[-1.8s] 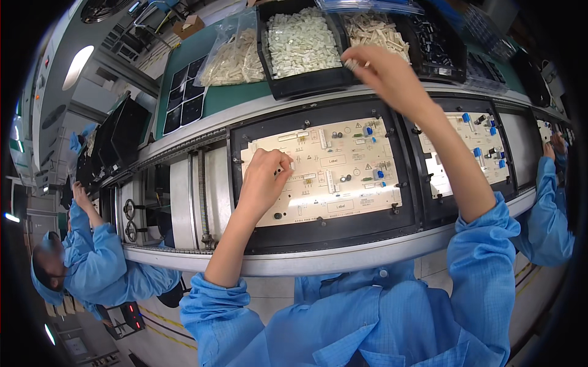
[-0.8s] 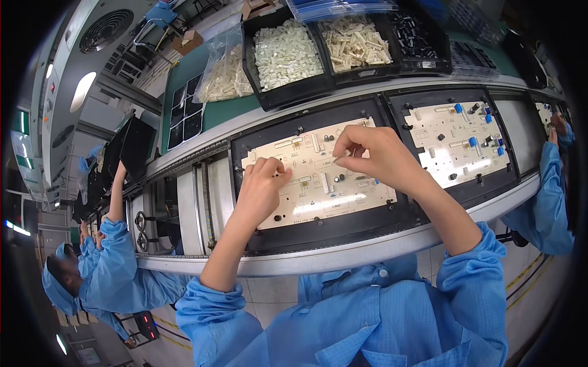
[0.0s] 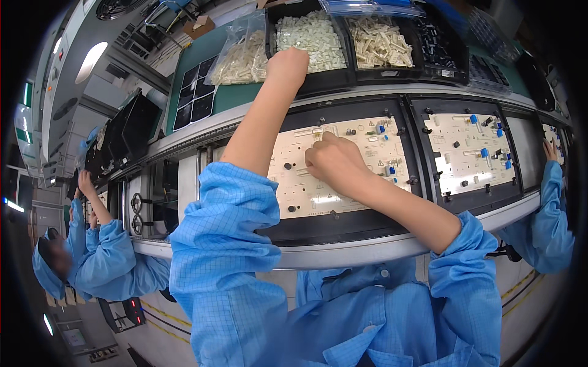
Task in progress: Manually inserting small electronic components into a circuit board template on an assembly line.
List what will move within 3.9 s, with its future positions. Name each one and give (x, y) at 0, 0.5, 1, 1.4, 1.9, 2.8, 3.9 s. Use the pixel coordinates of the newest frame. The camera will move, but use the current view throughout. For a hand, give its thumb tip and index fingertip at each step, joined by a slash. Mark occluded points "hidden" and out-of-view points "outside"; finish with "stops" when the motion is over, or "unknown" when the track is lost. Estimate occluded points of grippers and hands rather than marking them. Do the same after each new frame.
small white connector: hidden (290, 73) (310, 193) (317, 201) (324, 199) hidden hidden
black cylindrical capacitor: hidden hidden hidden hidden hidden (359, 140) (368, 123)
black cylindrical capacitor: hidden hidden hidden hidden hidden (366, 137) (398, 125)
left hand: (294, 67)/(294, 66) (284, 79)/(291, 74) (303, 202)/(309, 196) (310, 210)/(311, 203) (313, 207)/(318, 203) (366, 162)/(369, 129) (365, 123)/(364, 119)
right hand: (314, 163)/(317, 163) (323, 164)/(323, 159) (424, 56)/(426, 49) (426, 56)/(425, 47) (416, 50)/(414, 39) (371, 142)/(364, 132) (403, 127)/(398, 118)

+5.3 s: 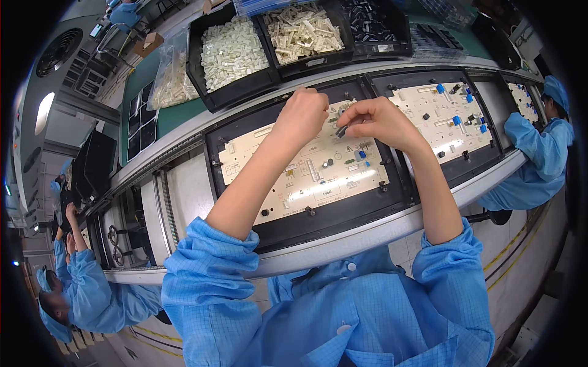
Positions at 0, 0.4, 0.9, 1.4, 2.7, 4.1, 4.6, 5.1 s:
black cylindrical capacitor: (342, 131) (344, 151) (345, 151) (347, 151) (337, 155) stops
left hand: (324, 116)/(323, 107) (263, 126)/(259, 112) (218, 175)/(213, 161) (229, 181)/(220, 159) (210, 178)/(192, 148) (198, 177)/(185, 152) stops
right hand: (351, 134)/(342, 125) (352, 151)/(346, 143) (354, 152)/(348, 143) (358, 152)/(353, 144) (434, 25)/(437, 20) (368, 115)/(358, 103) (374, 156)/(366, 145) (370, 97)/(363, 79)

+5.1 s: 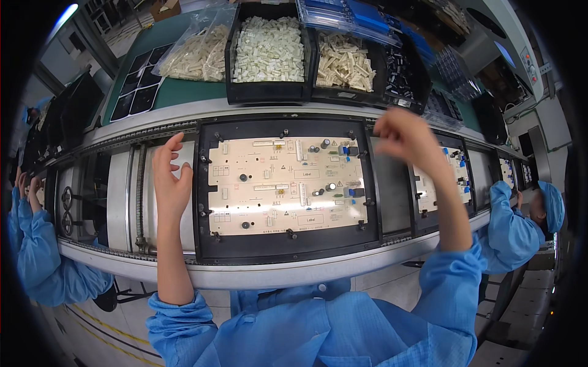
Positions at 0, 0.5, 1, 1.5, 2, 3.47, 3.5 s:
blue block component: hidden hidden hidden (339, 101) (314, 168) (315, 146) (315, 146)
blue block component: hidden hidden hidden hidden (315, 168) (303, 185) (304, 185)
left hand: (184, 169)/(183, 135) (189, 169)/(190, 137) (189, 169)/(192, 140) (204, 168)/(209, 143) (305, 176)/(305, 162) (304, 194)/(308, 181) (305, 194)/(308, 181)
right hand: (380, 144)/(380, 126) (377, 24)/(372, 9) (377, 29)/(375, 16) (348, 105)/(348, 90) (332, 174)/(328, 162) (343, 175)/(339, 161) (341, 176)/(338, 163)

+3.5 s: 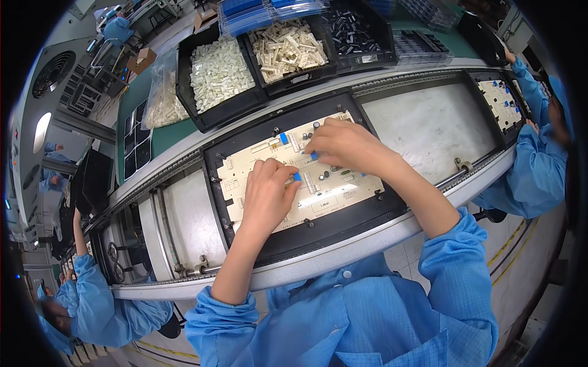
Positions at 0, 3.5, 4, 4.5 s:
blue block component: (297, 177) (424, 127) stops
blue block component: (314, 156) (348, 133) stops
right hand: (325, 157)/(316, 146) (274, 318)/(274, 312) (281, 316)/(280, 310) (286, 306)/(279, 304)

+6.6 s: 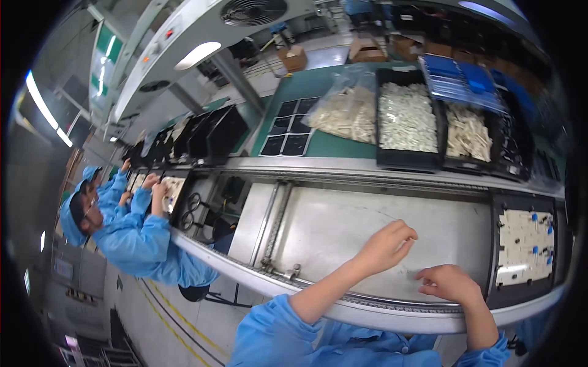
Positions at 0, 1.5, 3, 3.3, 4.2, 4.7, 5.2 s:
bunch of long beige connectors: hidden hidden hidden hidden (454, 183) (429, 240) (429, 239)
left hand: (410, 243)/(414, 238) (398, 226)/(399, 233) (390, 215)/(394, 213) (391, 211)/(397, 210) (403, 220)/(408, 209) (424, 249)/(434, 236) (419, 244)/(424, 237)
right hand: (425, 289)/(425, 277) (432, 280)/(431, 269) (452, 226)/(450, 215) (474, 142)/(473, 124) (451, 190)/(449, 183) (427, 246)/(425, 239) (429, 243)/(430, 238)

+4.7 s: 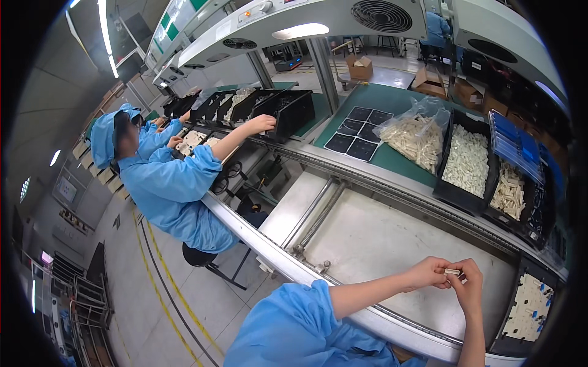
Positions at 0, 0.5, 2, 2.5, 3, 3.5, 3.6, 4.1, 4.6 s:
cream circuit board in black carrier: (213, 147) (213, 147) (213, 147) (213, 147) (213, 147) (213, 147) (213, 147) (266, 182) (405, 241)
left hand: (446, 279)/(456, 270) (442, 273)/(447, 269) (438, 276)/(446, 266) (438, 275)/(445, 264) (440, 273)/(445, 265) (310, 218)/(309, 204) (278, 222)/(273, 208) (280, 228)/(273, 228) (409, 326)/(414, 317)
right hand: (450, 276)/(451, 270) (453, 274)/(455, 269) (446, 277)/(448, 270) (444, 279)/(448, 270) (442, 280)/(446, 271) (441, 280)/(444, 272) (440, 280)/(443, 271) (440, 278)/(442, 269) (455, 270)/(459, 260)

